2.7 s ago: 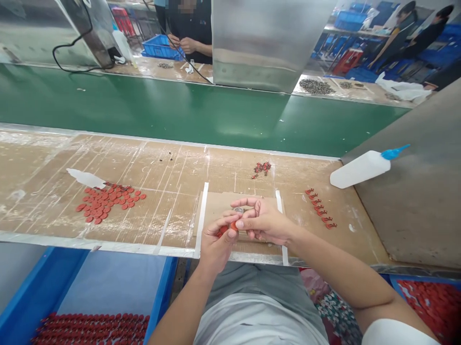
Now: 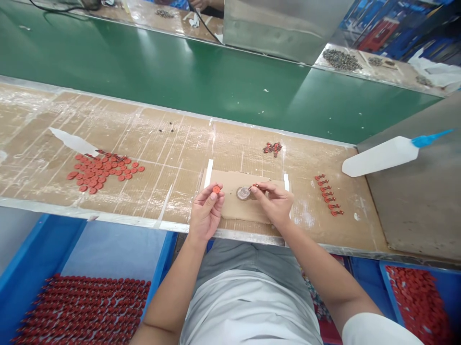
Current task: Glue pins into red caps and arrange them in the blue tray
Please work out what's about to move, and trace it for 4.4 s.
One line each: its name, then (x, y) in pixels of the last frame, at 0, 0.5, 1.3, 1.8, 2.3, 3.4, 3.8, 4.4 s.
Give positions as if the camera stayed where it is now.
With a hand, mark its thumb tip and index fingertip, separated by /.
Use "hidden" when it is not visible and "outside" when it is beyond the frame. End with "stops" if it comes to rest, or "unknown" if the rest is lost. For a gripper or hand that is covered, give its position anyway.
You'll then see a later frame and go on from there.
red round cap: (216, 190) (232, 202) (233, 204) (230, 204) (232, 205) (253, 204) (257, 204) (258, 204)
small red and metal pin: (253, 187) (250, 199) (244, 201) (239, 202) (240, 202) (262, 203) (267, 203) (268, 202)
left hand: (216, 194)/(214, 185) (230, 205)/(231, 197) (231, 206)/(230, 198) (230, 208)/(228, 199) (231, 209)/(229, 201) (250, 213)/(247, 207) (254, 214)/(251, 207) (257, 212)/(253, 207)
right hand: (254, 190)/(256, 184) (249, 206)/(253, 196) (242, 209)/(246, 199) (239, 209)/(243, 200) (239, 211)/(243, 201) (254, 212)/(262, 206) (257, 211)/(268, 202) (260, 209)/(268, 198)

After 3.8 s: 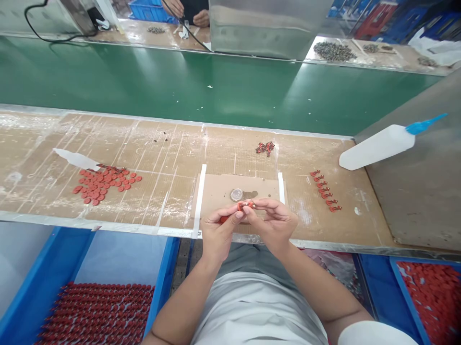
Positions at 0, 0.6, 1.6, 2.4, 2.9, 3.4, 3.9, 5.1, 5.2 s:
red round cap: (240, 206) (240, 205) (276, 191) (305, 185) stops
small red and metal pin: (249, 204) (249, 203) (283, 189) (309, 183) stops
red round cap: hidden hidden (235, 219) (241, 219) (243, 221) (247, 224) (250, 222) (216, 206) (216, 207)
red round cap: (223, 219) (225, 218) (230, 225) (236, 225) (238, 226) (242, 230) hidden hidden hidden
left hand: (241, 215)/(237, 209) (243, 213)/(239, 208) (230, 204)/(244, 202) (229, 200)/(250, 192) (231, 201)/(253, 193) (237, 203)/(260, 198) (245, 217)/(253, 212) (214, 210)/(213, 202) (215, 211)/(214, 202)
right hand: (245, 212)/(253, 203) (247, 210)/(255, 198) (283, 194)/(291, 185) (302, 199)/(309, 191) (249, 230)/(249, 214) (252, 231)/(245, 215) (257, 227)/(250, 202) (267, 161)/(265, 161) (264, 163)/(264, 163)

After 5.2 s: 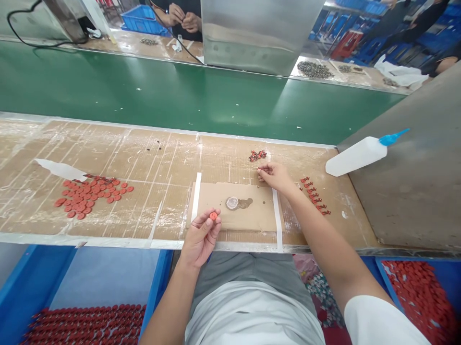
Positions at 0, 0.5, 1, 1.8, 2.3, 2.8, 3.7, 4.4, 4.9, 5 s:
red round cap: (213, 217) (214, 210) (213, 210) (210, 209) (210, 210) (218, 217) (221, 218) (222, 218) (226, 220) (228, 220)
small red and metal pin: (261, 170) (260, 181) (237, 200) (230, 201) (237, 197) (230, 215) (228, 217) (228, 217) (233, 219) (236, 219)
left hand: (212, 220)/(210, 211) (213, 213)/(210, 204) (214, 212)/(213, 203) (212, 211)/(211, 203) (212, 213)/(211, 205) (218, 219)/(219, 212) (221, 220)/(221, 213) (223, 221)/(221, 214) (226, 225)/(223, 216) (228, 225)/(225, 216)
right hand: (258, 171)/(258, 171) (260, 177)/(261, 174) (239, 200)/(239, 194) (236, 204)/(233, 198) (243, 200)/(246, 189) (234, 223)/(236, 211) (231, 223)/(234, 214) (231, 223)/(234, 214) (233, 226)/(236, 217) (235, 226)/(237, 218)

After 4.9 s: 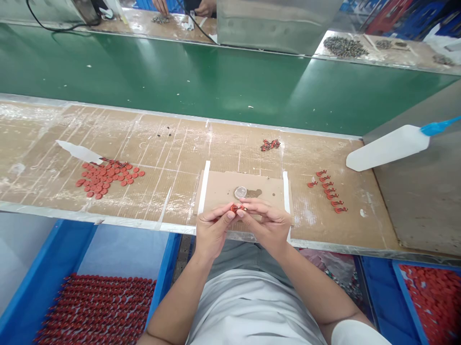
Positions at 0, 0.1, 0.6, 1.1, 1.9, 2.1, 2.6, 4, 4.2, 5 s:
red round cap: (233, 208) (235, 208) (242, 207) (247, 208) (247, 205) (249, 206) (365, 210) (358, 210) stops
small red and metal pin: (241, 207) (244, 207) (250, 205) (256, 206) (255, 202) (259, 202) (377, 210) (364, 209) stops
left hand: (234, 214)/(230, 205) (235, 214)/(232, 205) (242, 215)/(239, 209) (246, 217)/(244, 211) (248, 213)/(244, 206) (251, 215)/(245, 205) (255, 219)/(252, 212) (261, 207)/(285, 205) (257, 208)/(280, 207) (268, 222)/(278, 209)
right hand: (240, 215)/(244, 206) (242, 215)/(245, 207) (247, 212)/(253, 204) (250, 211)/(255, 205) (251, 208)/(257, 199) (255, 208)/(261, 198) (369, 214)/(381, 211) (268, 244)/(272, 230) (266, 246)/(270, 235) (271, 235)/(273, 225)

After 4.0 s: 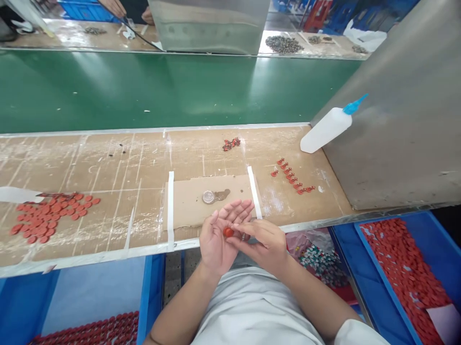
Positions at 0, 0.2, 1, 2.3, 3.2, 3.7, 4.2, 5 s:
red round cap: (228, 232) (223, 233) (230, 225) (227, 221) (207, 216) (191, 215) (169, 209) (173, 208)
small red and metal pin: hidden hidden hidden hidden hidden hidden (227, 136) (227, 167)
left hand: (218, 208)/(241, 201) (215, 210)/(237, 203) (229, 221)/(236, 207) (226, 223)/(228, 215) (203, 217)/(206, 210) (187, 217)/(188, 210) (165, 210)/(165, 205) (170, 212)/(171, 204)
right hand: (232, 242)/(231, 228) (233, 244)/(228, 234) (236, 232)/(235, 223) (233, 221)/(238, 220) (227, 215)/(230, 212) (228, 146)/(225, 144) (228, 140)/(224, 139) (224, 170)/(227, 164)

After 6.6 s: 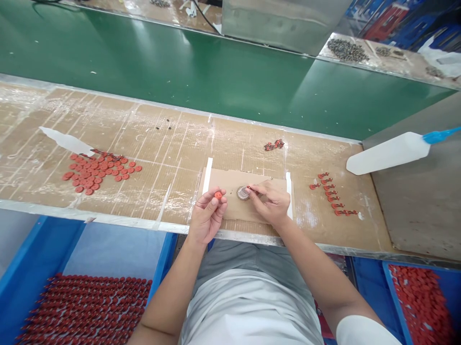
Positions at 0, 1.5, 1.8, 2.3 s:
red round cap: (218, 196) (235, 208) stops
small red and metal pin: (249, 189) (248, 205) (246, 206) (245, 209)
left hand: (218, 200)/(216, 189) (232, 210)/(237, 204) stops
right hand: (248, 193)/(249, 186) (247, 214)/(251, 204) stops

